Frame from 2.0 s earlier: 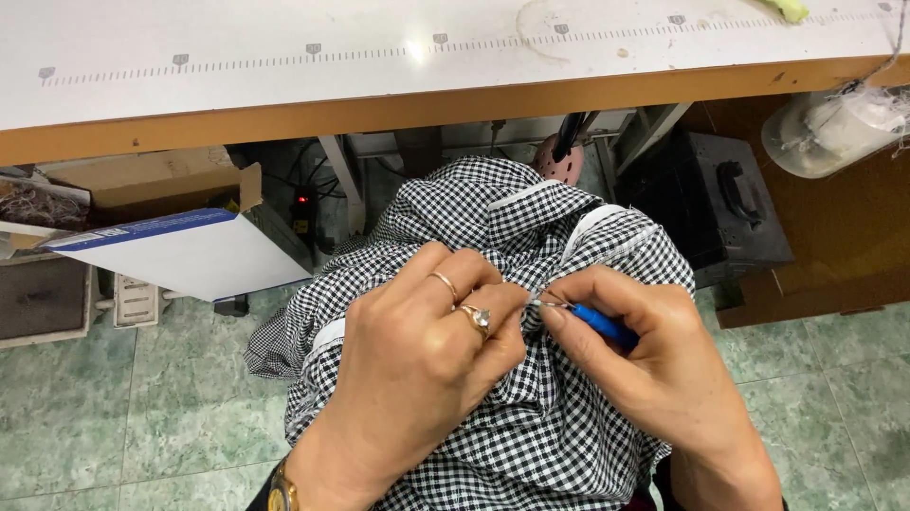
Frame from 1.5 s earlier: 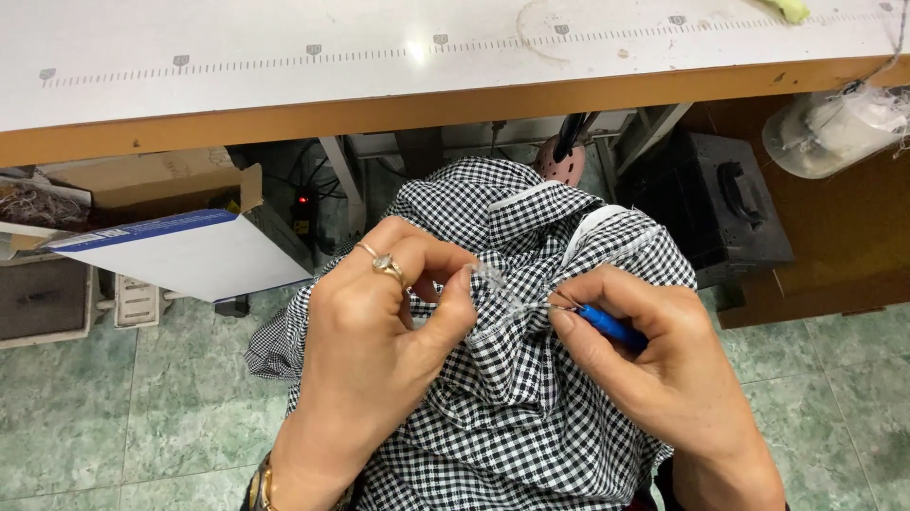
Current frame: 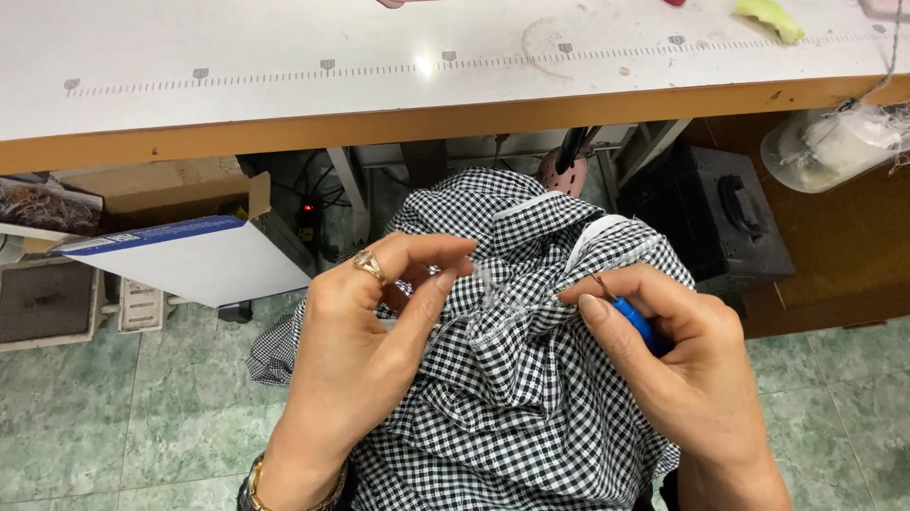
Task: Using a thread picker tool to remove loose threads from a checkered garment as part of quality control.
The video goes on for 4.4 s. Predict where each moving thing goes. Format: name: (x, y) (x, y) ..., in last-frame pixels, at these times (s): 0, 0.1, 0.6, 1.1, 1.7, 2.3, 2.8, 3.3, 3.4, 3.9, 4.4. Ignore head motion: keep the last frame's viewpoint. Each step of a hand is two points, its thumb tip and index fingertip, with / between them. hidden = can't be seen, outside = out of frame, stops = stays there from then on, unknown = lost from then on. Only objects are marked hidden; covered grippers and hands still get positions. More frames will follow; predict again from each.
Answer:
black-and-white checkered garment: (500, 348) (501, 348) (502, 345) (527, 353) (586, 355) (546, 362) (546, 354) (580, 356) (580, 355) (531, 353) (525, 354)
blue-handled thread picker: (628, 317) (629, 316) (659, 292) (731, 301) (795, 314) (800, 306) (898, 332) (909, 335) (889, 329) (711, 321) (668, 319)
left hand: (444, 272)/(472, 252) (444, 273)/(471, 237) (433, 267)/(441, 223) (547, 321)/(529, 276) (582, 285)/(592, 282) (518, 296)/(515, 282) (694, 346)/(682, 338) (645, 307)/(634, 299) (587, 293)/(575, 284) (514, 300)/(519, 311) (500, 300)/(497, 310)
right hand: (585, 301)/(570, 300) (586, 301)/(570, 301) (623, 276)/(595, 281) (691, 281)/(651, 275) (755, 294)/(713, 288) (773, 284)/(709, 293) (907, 291)/(823, 306) outside/(836, 303) (896, 291)/(820, 304) (657, 304)/(630, 302) (596, 321)/(581, 283)

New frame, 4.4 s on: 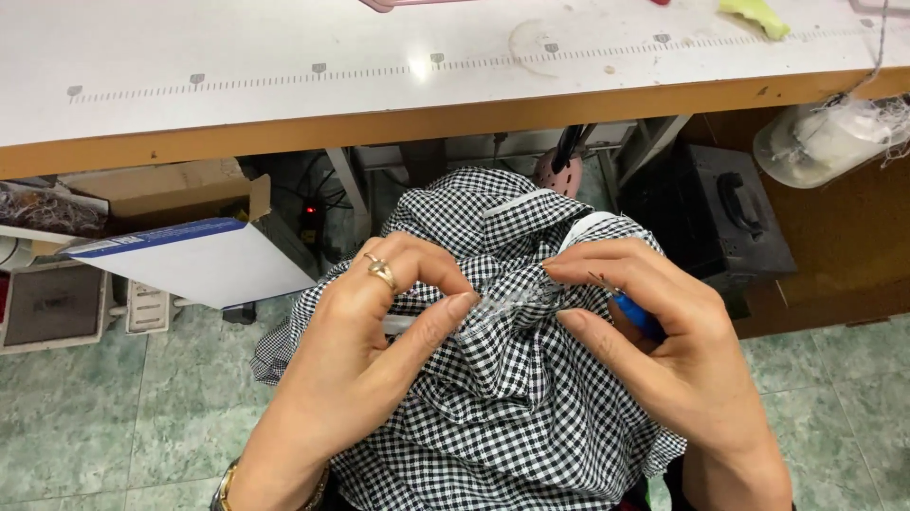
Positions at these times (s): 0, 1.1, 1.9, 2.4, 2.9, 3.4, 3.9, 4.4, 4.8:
blue-handled thread picker: (630, 309) (623, 308) (626, 314) (632, 313) (624, 304) (689, 332) (673, 346) (681, 332) (749, 302)
left hand: (465, 292)/(465, 303) (444, 306)/(452, 313) (461, 265)/(479, 271) (500, 289)/(513, 308) (436, 376)/(431, 343) (343, 344)/(364, 343) (399, 306)/(397, 271) (495, 313)/(494, 303) (506, 312)/(499, 317)
right hand: (562, 313)/(549, 276) (566, 313)/(543, 289) (564, 324)/(547, 293) (566, 323)/(554, 292) (575, 302)/(563, 294) (648, 327)/(640, 325) (631, 338)/(626, 335) (639, 321)/(634, 319) (743, 269)/(699, 257)

